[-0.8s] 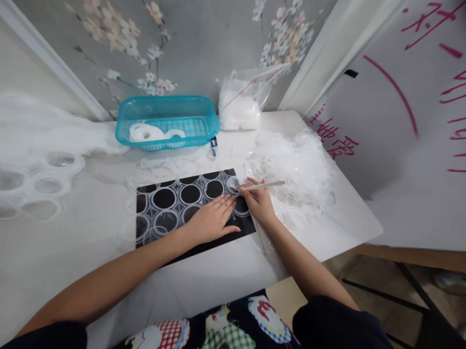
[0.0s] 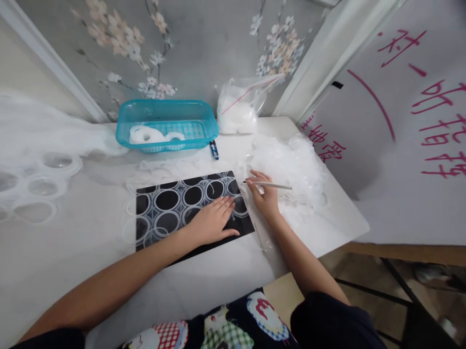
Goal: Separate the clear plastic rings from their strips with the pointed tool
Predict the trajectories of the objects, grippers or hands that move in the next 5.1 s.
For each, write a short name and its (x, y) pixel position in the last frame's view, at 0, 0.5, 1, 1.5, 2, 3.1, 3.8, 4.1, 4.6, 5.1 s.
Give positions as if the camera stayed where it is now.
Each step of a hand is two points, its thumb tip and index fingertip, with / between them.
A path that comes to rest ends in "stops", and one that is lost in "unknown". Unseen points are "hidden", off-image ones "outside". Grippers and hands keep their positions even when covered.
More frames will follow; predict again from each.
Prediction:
white pointed craft knife: (268, 184) (268, 162) (291, 164) (256, 188) (258, 188) (233, 197) (225, 221) (290, 173) (211, 201) (233, 171)
bunch of clear plastic rings: hidden hidden hidden hidden hidden hidden (218, 197) (276, 158) (191, 200) (229, 172)
left hand: (240, 234)/(235, 205) (237, 231)/(234, 205) (234, 236)/(234, 208) (235, 232)/(232, 206) (234, 232)/(232, 207) (212, 243)/(209, 211) (214, 248)/(211, 210) (212, 251)/(212, 213) (196, 257)/(192, 221) (195, 265)/(194, 222)
right hand: (249, 182)/(245, 183) (254, 164)/(251, 170) (271, 162)/(266, 165) (237, 189)/(234, 192) (239, 189)/(235, 191) (215, 198)/(211, 201) (212, 210)/(205, 209) (261, 163)/(254, 159) (192, 205)/(189, 210) (221, 176)/(215, 174)

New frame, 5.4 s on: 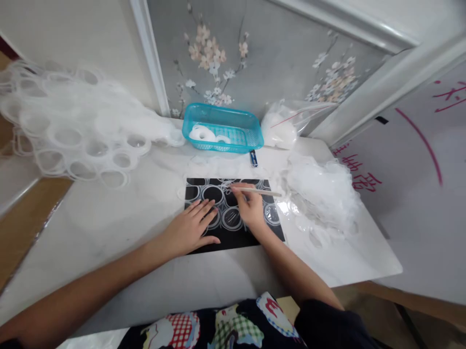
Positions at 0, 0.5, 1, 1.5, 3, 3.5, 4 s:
white pointed craft knife: (256, 191) (232, 198) (359, 178) (208, 187) (316, 139) outside outside
bunch of clear plastic rings: (233, 188) (214, 195) (338, 148) (197, 194) (303, 118) (405, 170) outside
left hand: (220, 243)/(219, 211) (212, 239)/(210, 210) (212, 245)/(210, 211) (212, 239)/(203, 212) (200, 225)/(200, 217) (334, 143)/(323, 145) (454, 156)/(434, 158)
right hand: (239, 186)/(232, 187) (214, 201)/(210, 203) (317, 155)/(310, 151) (193, 198)/(192, 203) (292, 121)/(276, 124) outside/(445, 149) outside

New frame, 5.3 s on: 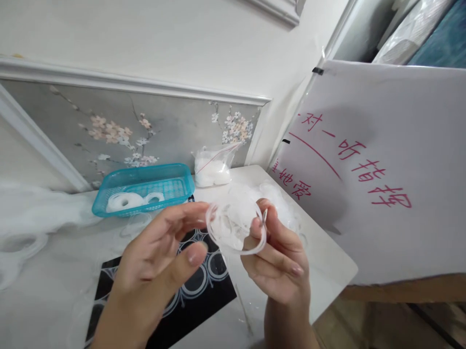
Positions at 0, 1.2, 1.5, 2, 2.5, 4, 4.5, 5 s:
white pointed craft knife: (264, 217) (253, 208) (258, 207) (255, 220) (268, 219) (243, 227) (285, 238) (294, 237)
bunch of clear plastic rings: (236, 228) (218, 234) (218, 237) (209, 243) (220, 234) (142, 277) (135, 189) (150, 200)
left hand: (202, 240)/(206, 212) (219, 260)/(219, 279) (217, 260)/(218, 277) (217, 250)/(228, 235) (218, 253)/(225, 269) (152, 285)/(178, 240) (144, 181)/(150, 179) (162, 203)/(161, 199)
right hand: (266, 206)/(260, 210) (249, 202)/(246, 202) (253, 201)/(248, 200) (239, 216)/(230, 219) (251, 208)/(244, 209) (205, 218)/(197, 216) (238, 217)/(230, 206) (255, 214)/(247, 203)

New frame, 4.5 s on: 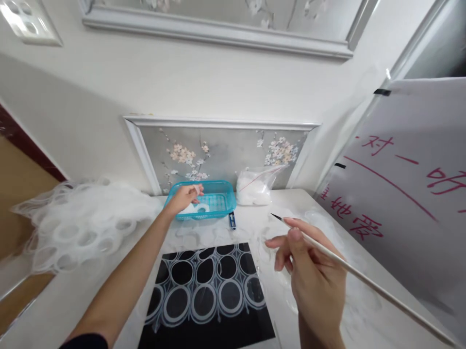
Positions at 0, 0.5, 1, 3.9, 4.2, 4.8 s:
white pointed craft knife: (342, 264) (354, 264) (349, 263) (224, 221) (226, 225) (203, 292)
bunch of clear plastic rings: (195, 195) (201, 205) hidden (180, 213) stops
left hand: (202, 190)/(205, 189) (209, 210)/(208, 206) unknown
right hand: (288, 232)/(280, 221) (308, 232)/(299, 221) (308, 231)/(297, 222) (219, 214)/(215, 214) (215, 222)/(218, 208) (172, 303)/(173, 306)

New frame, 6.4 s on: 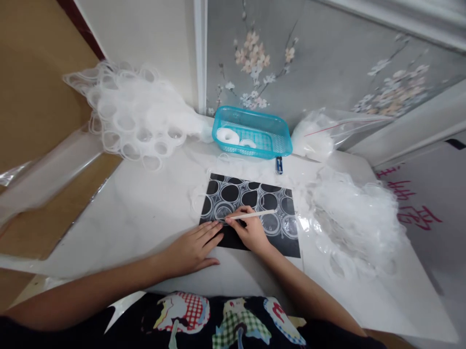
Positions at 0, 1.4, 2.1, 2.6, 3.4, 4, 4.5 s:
white pointed craft knife: (250, 215) (272, 224) (273, 226) (337, 209) (296, 226) (297, 225) (283, 243)
second bunch of clear plastic rings: (227, 212) (248, 218) (249, 216) (321, 196) (273, 218) stops
left hand: (219, 263)/(225, 237) (246, 265)/(244, 239) (245, 262)/(245, 238) (246, 269)/(244, 237) (271, 261)/(265, 238) (268, 255)/(268, 236) (265, 259)/(268, 237)
right hand: (227, 218)/(223, 221) (251, 223)/(247, 221) (251, 224)/(246, 222) (304, 198)/(296, 193) (275, 226)/(269, 226) (274, 225)/(269, 224) (280, 222)/(271, 219)

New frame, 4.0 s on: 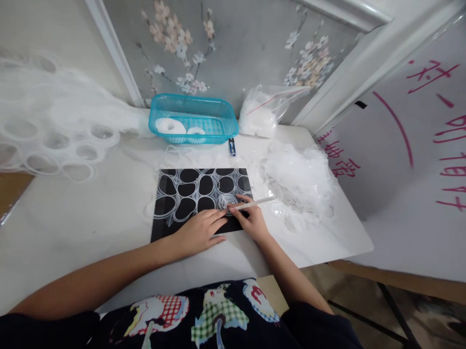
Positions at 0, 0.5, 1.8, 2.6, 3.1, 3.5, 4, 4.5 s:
white pointed craft knife: (250, 204) (242, 223) (267, 207) (305, 169) (331, 200) stops
second bunch of clear plastic rings: (227, 202) (227, 202) (247, 198) (294, 177) (304, 193) (303, 195) (305, 194) (307, 196)
left hand: (228, 238)/(229, 221) (227, 243)/(228, 222) (245, 236)/(246, 213) (244, 235)/(246, 216) (242, 232)/(245, 215) (243, 233)/(246, 214) (241, 228)/(245, 204) (242, 229)/(250, 215)
right hand: (231, 209)/(227, 209) (236, 205)/(229, 204) (250, 206)/(244, 205) (292, 170)/(290, 173) (315, 185)/(306, 188) (316, 186)/(308, 188) (322, 185)/(309, 188) (310, 185)/(304, 189)

